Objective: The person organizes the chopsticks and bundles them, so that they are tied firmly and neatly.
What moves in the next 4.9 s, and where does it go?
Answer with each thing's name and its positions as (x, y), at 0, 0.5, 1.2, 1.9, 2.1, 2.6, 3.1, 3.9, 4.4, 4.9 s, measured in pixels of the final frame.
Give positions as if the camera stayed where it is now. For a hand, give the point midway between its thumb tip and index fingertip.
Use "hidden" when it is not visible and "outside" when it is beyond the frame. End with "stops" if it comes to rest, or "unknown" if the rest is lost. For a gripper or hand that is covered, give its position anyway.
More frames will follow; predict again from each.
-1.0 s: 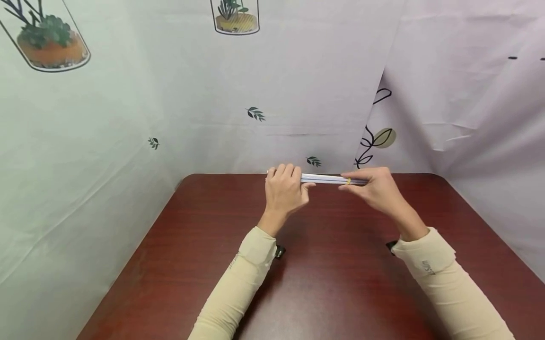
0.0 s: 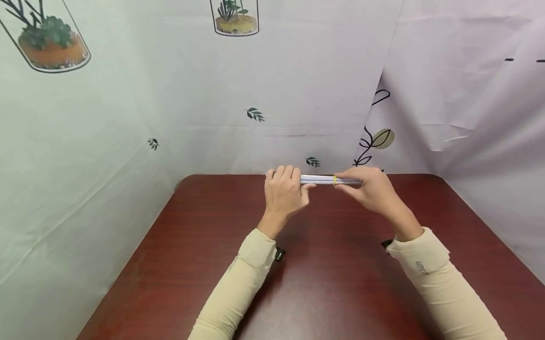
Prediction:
bundle of white chopsticks: (324, 179) (329, 181) (327, 180) (328, 178) (326, 176) (326, 176) (325, 177) (324, 189) (318, 193) (316, 195)
yellow rubber band: (335, 179) (333, 181) (331, 180) (333, 177) (333, 176) (332, 176) (331, 177) (330, 189) (324, 193) (322, 195)
left hand: (301, 179) (308, 180) (305, 180) (304, 178) (302, 176) (298, 176) (298, 178) (295, 192) (291, 192) (290, 198)
right hand: (335, 183) (325, 183) (343, 183) (344, 175) (345, 174) (344, 175) (343, 176) (341, 190) (339, 196) (338, 198)

